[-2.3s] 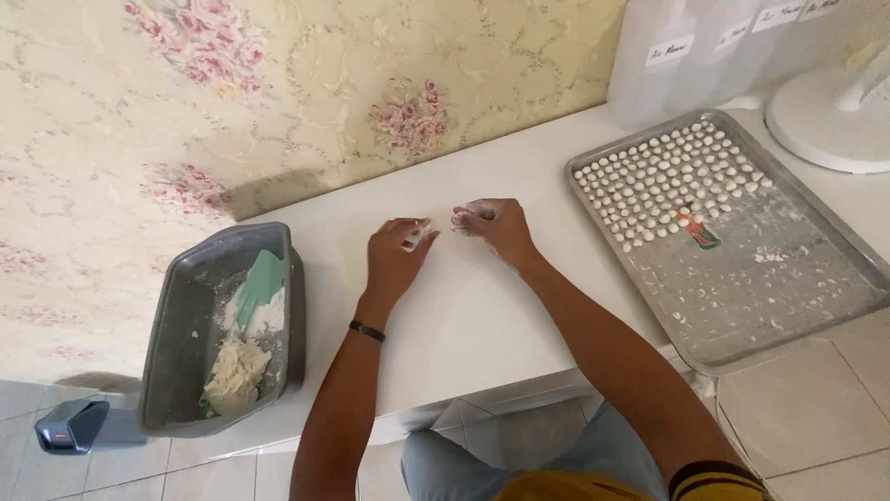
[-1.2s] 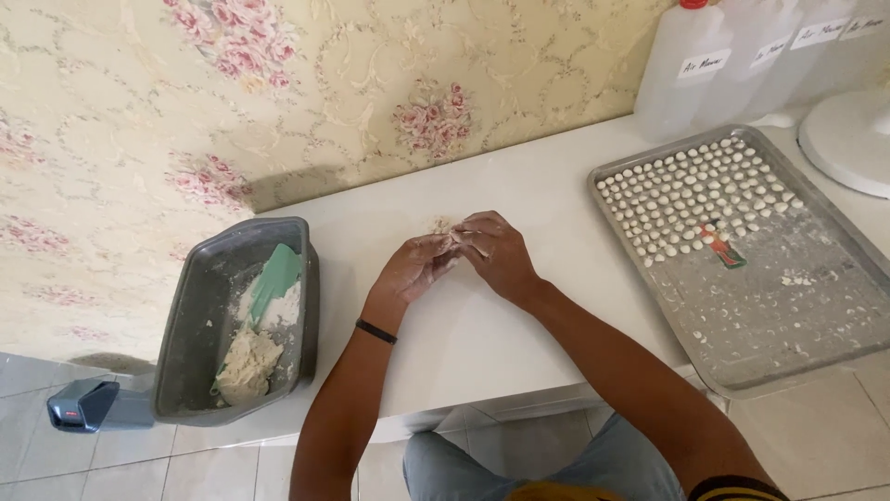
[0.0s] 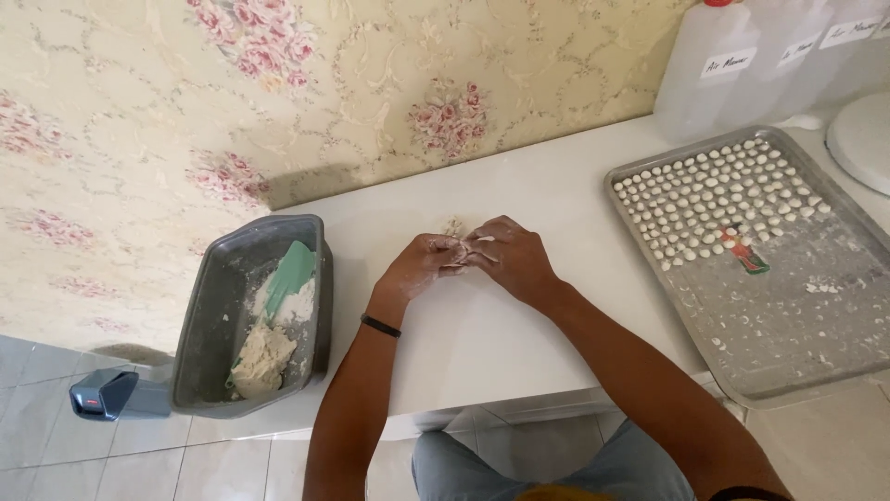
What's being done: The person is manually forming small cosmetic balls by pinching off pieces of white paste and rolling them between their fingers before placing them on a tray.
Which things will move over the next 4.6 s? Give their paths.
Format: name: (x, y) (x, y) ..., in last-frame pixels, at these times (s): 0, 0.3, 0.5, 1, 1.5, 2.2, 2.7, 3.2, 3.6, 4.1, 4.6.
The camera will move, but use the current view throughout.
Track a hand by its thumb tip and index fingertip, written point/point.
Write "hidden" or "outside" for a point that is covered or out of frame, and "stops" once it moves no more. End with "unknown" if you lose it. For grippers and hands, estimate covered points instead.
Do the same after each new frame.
small white paste ball: (463, 248) (463, 245) (468, 247) (468, 239) (467, 242) (472, 250) (469, 250) (474, 252) (491, 275) (752, 219) (808, 225)
left hand: (470, 251)/(472, 249) (466, 242)/(472, 237) (467, 244)/(474, 240) (465, 242)/(468, 224) (468, 243)/(471, 224) (473, 254)/(475, 229) (470, 254)/(472, 225) (466, 255)/(472, 232) (490, 281)/(499, 252) (453, 236)/(441, 224) (452, 243)/(443, 232)
right hand: (468, 256)/(472, 248) (470, 251)/(471, 244) (473, 250)/(474, 240) (476, 245)/(473, 236) (472, 248)/(477, 238) (473, 258)/(476, 242) (469, 263)/(469, 244) (473, 267)/(476, 241) (487, 297)/(492, 271) (735, 231)/(743, 210) (803, 230)/(817, 229)

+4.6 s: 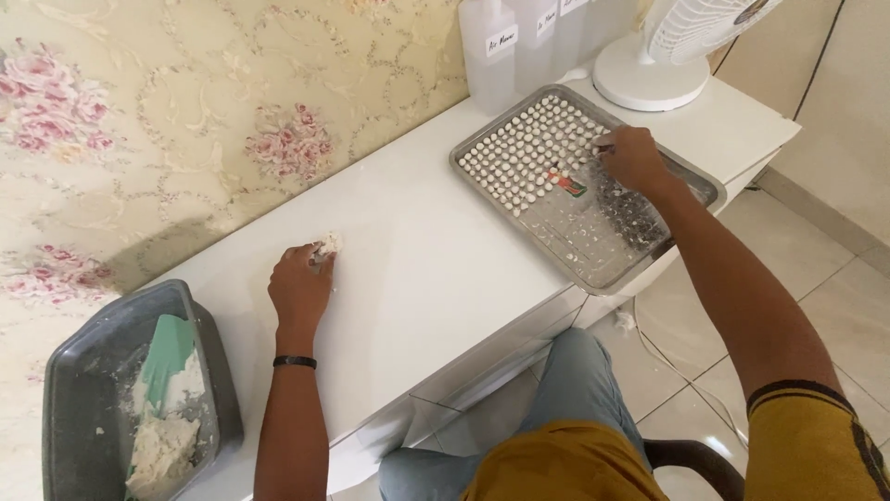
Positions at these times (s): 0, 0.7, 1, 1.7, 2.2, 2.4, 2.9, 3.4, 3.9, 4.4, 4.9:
small white paste ball: hidden hidden hidden hidden hidden hidden (344, 231) (341, 240) (345, 252) (340, 243) (345, 254)
left hand: (329, 256)/(318, 249) (330, 258)/(322, 251) (330, 257)/(328, 253) (320, 243)/(322, 234) (323, 244)/(325, 239) (324, 244)/(322, 237) (325, 252)/(320, 245) (336, 239)/(339, 239) (347, 253)/(347, 247) (338, 244)/(337, 237) (343, 256)/(344, 251)
right hand: (598, 151)/(607, 148) (608, 152)/(613, 151) (604, 151)/(610, 151) (380, 235)/(372, 223) (334, 250)/(331, 241) (331, 249)/(328, 241) (348, 233)/(347, 228) (348, 241)/(345, 235) (348, 256)/(349, 249) (345, 244)/(343, 241) (350, 252)/(346, 243)

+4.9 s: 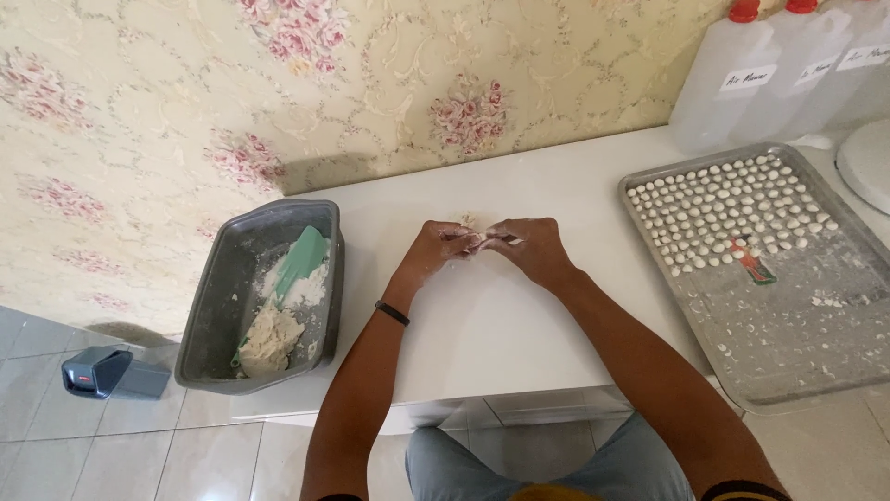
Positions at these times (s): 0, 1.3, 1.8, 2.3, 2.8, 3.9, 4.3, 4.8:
small white paste ball: (481, 241) (481, 221) (485, 224) (487, 222) (480, 234) (476, 239) (476, 252) (481, 239)
left hand: (478, 241)/(480, 236) (474, 225)/(469, 213) (481, 228)/(480, 220) (481, 227)/(484, 214) (480, 229)/(482, 229) (476, 235)/(486, 227) (469, 257)/(476, 230) (480, 245)/(483, 222)
right hand: (488, 242)/(488, 232) (486, 232)/(482, 227) (494, 231)/(489, 222) (494, 230)/(498, 219) (489, 238)/(490, 226) (477, 242)/(478, 238) (479, 260)/(473, 244) (485, 245)/(486, 241)

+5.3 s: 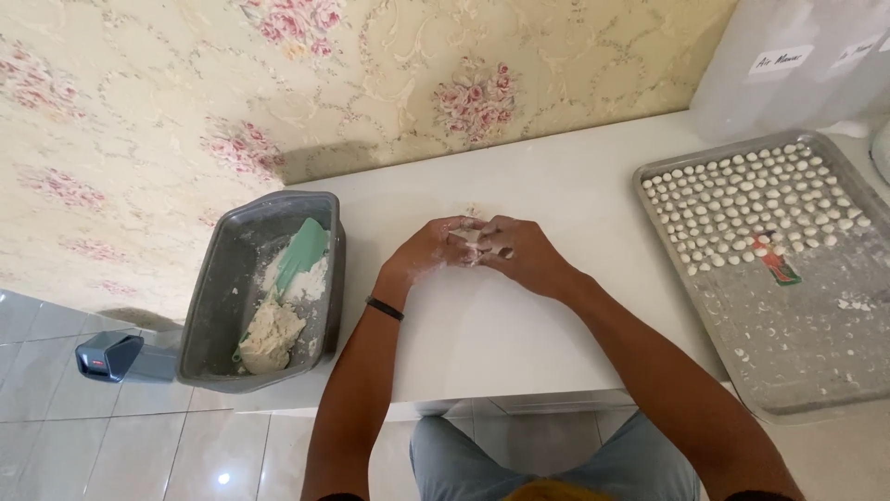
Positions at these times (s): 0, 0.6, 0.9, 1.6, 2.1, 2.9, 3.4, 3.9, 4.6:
left hand: (475, 256)/(485, 227) (483, 236)/(484, 236) (483, 239)/(485, 244) (489, 230)/(488, 243) (486, 237)/(488, 244) (485, 243)/(489, 243) stops
right hand: (481, 259)/(473, 248) (485, 246)/(477, 232) (490, 245)/(484, 236) (485, 247)/(492, 232) (486, 252)/(489, 234) (487, 254)/(479, 238) stops

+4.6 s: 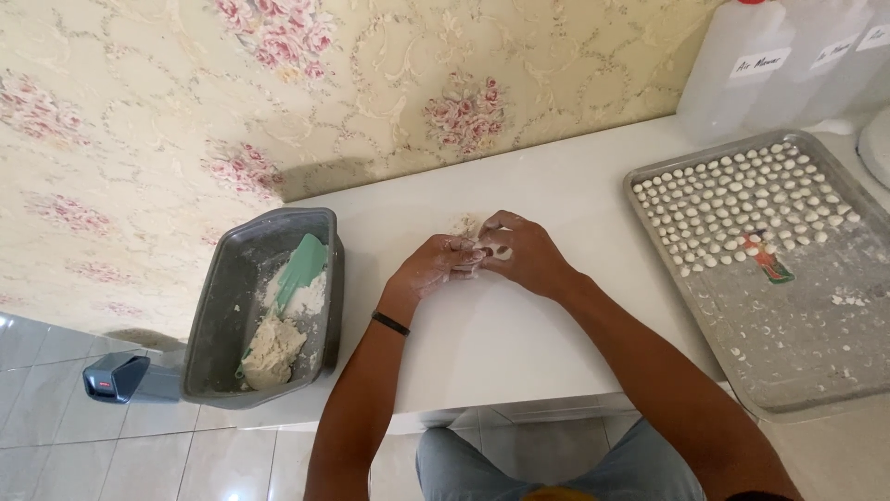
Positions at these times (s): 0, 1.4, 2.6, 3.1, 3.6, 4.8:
small white paste ball: (477, 253) (475, 247) (471, 240) (475, 242) (481, 243) (657, 249)
left hand: (482, 257)/(481, 257) (472, 237)/(471, 255) (469, 235)/(486, 241) (476, 242)/(480, 243) (479, 244)/(484, 238) (467, 231)/(484, 232)
right hand: (482, 264)/(479, 250) (483, 255)/(481, 240) (487, 243)/(478, 236) (486, 250)/(481, 237) (486, 252)/(481, 237) (650, 262)/(651, 238)

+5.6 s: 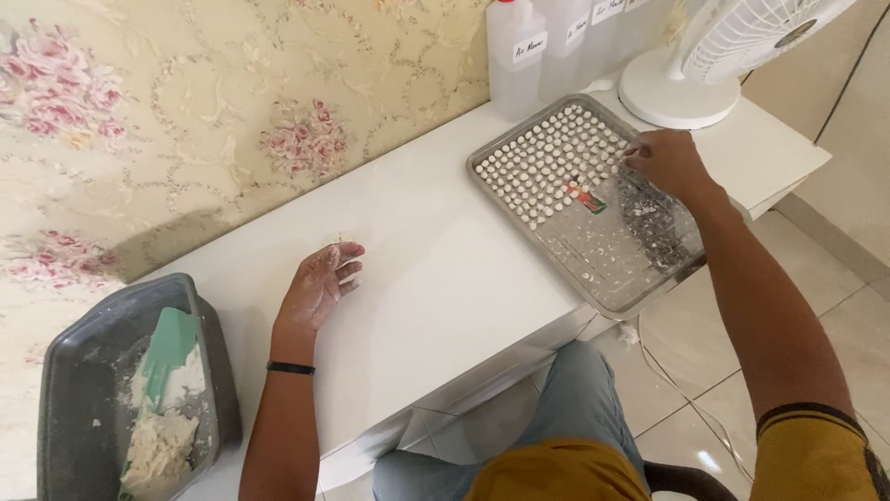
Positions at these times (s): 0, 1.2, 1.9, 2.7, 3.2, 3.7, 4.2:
left hand: (333, 248)/(353, 245) (333, 254)/(322, 244) (337, 253)/(335, 252) (338, 248)/(339, 241) (341, 252)/(342, 244) (331, 248)/(330, 238) (333, 250)/(329, 245)
right hand: (623, 164)/(629, 156) (643, 160)/(638, 161) (490, 166)/(487, 155) (351, 254)/(346, 244) (352, 253)/(347, 247) (360, 251)/(357, 237) (369, 239)/(368, 231)

